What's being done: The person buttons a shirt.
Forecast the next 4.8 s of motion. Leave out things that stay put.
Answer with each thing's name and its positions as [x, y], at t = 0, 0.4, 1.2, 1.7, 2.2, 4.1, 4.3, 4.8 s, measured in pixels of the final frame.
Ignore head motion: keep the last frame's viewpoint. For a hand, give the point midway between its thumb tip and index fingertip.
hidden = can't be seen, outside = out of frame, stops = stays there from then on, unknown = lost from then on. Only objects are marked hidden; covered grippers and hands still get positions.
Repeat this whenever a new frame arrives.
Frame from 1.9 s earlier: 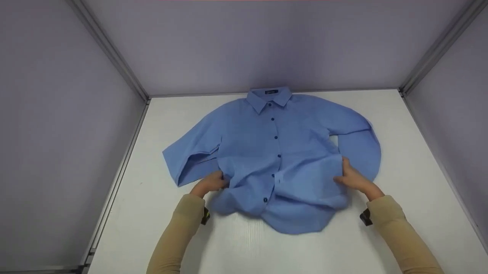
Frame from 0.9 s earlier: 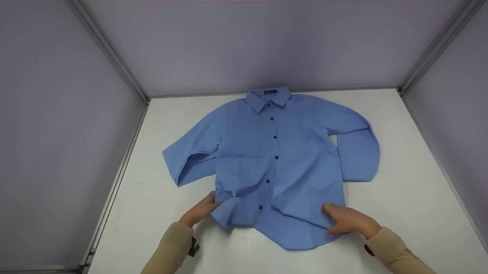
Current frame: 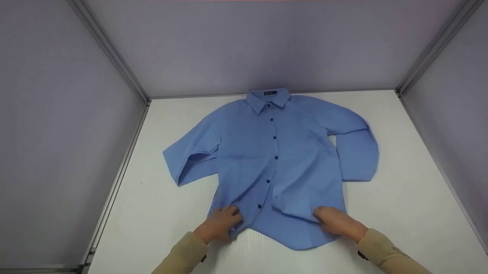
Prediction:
left hand: [237, 228] [234, 208] [242, 201] [245, 177] [247, 174] [273, 201] [279, 205] [254, 215]
right hand: [321, 221] [318, 214] [320, 214] [319, 196] [317, 205] [283, 221] [287, 229] [321, 230]

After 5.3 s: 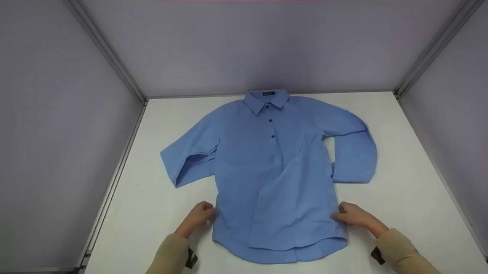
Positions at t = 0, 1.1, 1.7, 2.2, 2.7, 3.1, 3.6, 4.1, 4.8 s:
left hand: [214, 209] [214, 207] [237, 201] stops

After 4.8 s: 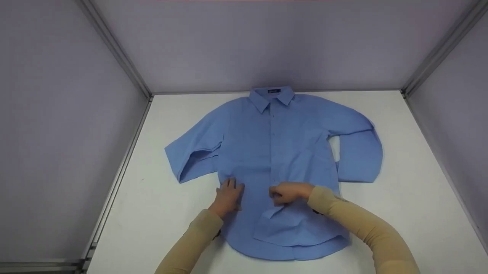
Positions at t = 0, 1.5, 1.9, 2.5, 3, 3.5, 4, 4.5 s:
light blue button-up shirt: [277, 166] [278, 166] [277, 166] [278, 166] [278, 166] [277, 159] [278, 156] [278, 154]
left hand: [240, 198] [274, 225] [270, 213] [245, 203] [240, 191] [241, 179] [239, 174] [239, 164]
right hand: [273, 201] [341, 210] [335, 238] unknown

